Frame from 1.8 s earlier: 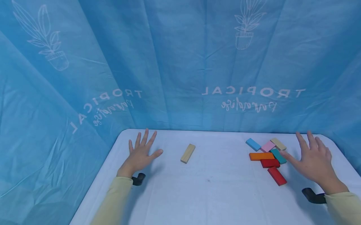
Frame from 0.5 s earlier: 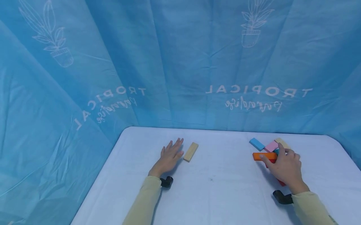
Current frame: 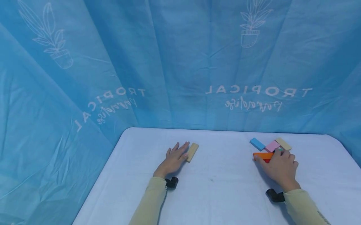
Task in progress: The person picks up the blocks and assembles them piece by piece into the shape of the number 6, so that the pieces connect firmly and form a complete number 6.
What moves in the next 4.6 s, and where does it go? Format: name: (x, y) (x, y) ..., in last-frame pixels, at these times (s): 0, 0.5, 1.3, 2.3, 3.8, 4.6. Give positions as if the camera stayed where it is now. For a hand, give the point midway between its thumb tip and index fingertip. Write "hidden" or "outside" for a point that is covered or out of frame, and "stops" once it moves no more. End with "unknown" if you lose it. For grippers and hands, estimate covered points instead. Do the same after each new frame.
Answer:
orange block: (264, 156) (262, 155) (262, 156) (243, 147) (221, 142) (213, 139)
right hand: (261, 158) (258, 157) (258, 158) (239, 147) (216, 142) (208, 139)

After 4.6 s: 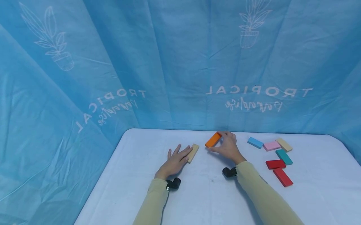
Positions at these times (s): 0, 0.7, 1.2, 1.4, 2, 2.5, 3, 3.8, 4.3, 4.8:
orange block: (213, 140) (208, 138) (204, 137) stops
right hand: (209, 140) (203, 138) (200, 137) (200, 137) (200, 137) (201, 136) (204, 137) (218, 142) (231, 150) (245, 161)

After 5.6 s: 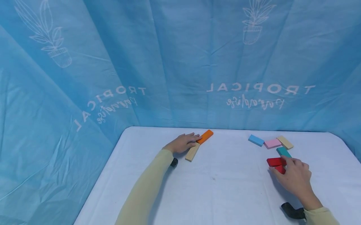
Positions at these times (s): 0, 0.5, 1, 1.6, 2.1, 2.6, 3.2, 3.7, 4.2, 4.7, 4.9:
red block: (275, 162) (275, 162) (270, 162) (266, 161) (265, 161) (264, 161) (250, 164) (238, 167) (228, 170) (218, 170) (214, 170)
right hand: (273, 164) (274, 165) (269, 165) (262, 164) (261, 163) (258, 162) (244, 164) (231, 167) (222, 169) (211, 169) (207, 169)

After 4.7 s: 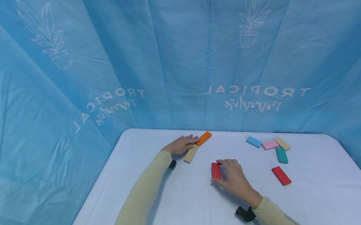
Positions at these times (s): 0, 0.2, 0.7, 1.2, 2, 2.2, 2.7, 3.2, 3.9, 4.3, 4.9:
red block: (216, 171) (211, 171) (203, 173) (195, 173) (188, 171) stops
right hand: (210, 170) (205, 171) (196, 172) (190, 172) (183, 170) (182, 169) (181, 169) (182, 169) (182, 169) (182, 169) (190, 170)

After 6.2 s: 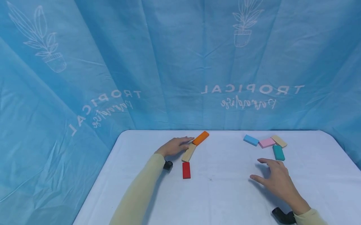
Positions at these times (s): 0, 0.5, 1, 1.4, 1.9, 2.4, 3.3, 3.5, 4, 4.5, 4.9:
red block: (279, 173) (279, 173) (279, 173) (279, 173) (279, 173) (276, 172) (256, 174) (250, 173) (235, 174) (222, 175) (212, 176)
left hand: (188, 142) (183, 153) (184, 158) stops
right hand: (249, 168) (267, 171) (272, 173) (272, 173) (273, 173) (270, 171) (249, 175) (242, 174) (229, 174) (216, 175) (206, 176)

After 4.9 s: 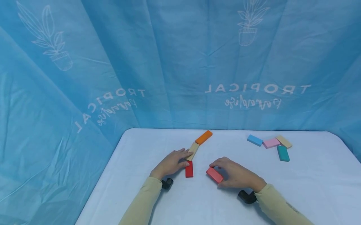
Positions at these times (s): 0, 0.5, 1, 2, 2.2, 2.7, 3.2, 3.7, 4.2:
red block: (215, 175) (207, 178) (204, 179) (200, 183) stops
right hand: (209, 175) (201, 178) (198, 179) (194, 183) (194, 183) (195, 183) (195, 183) (196, 183) (202, 178)

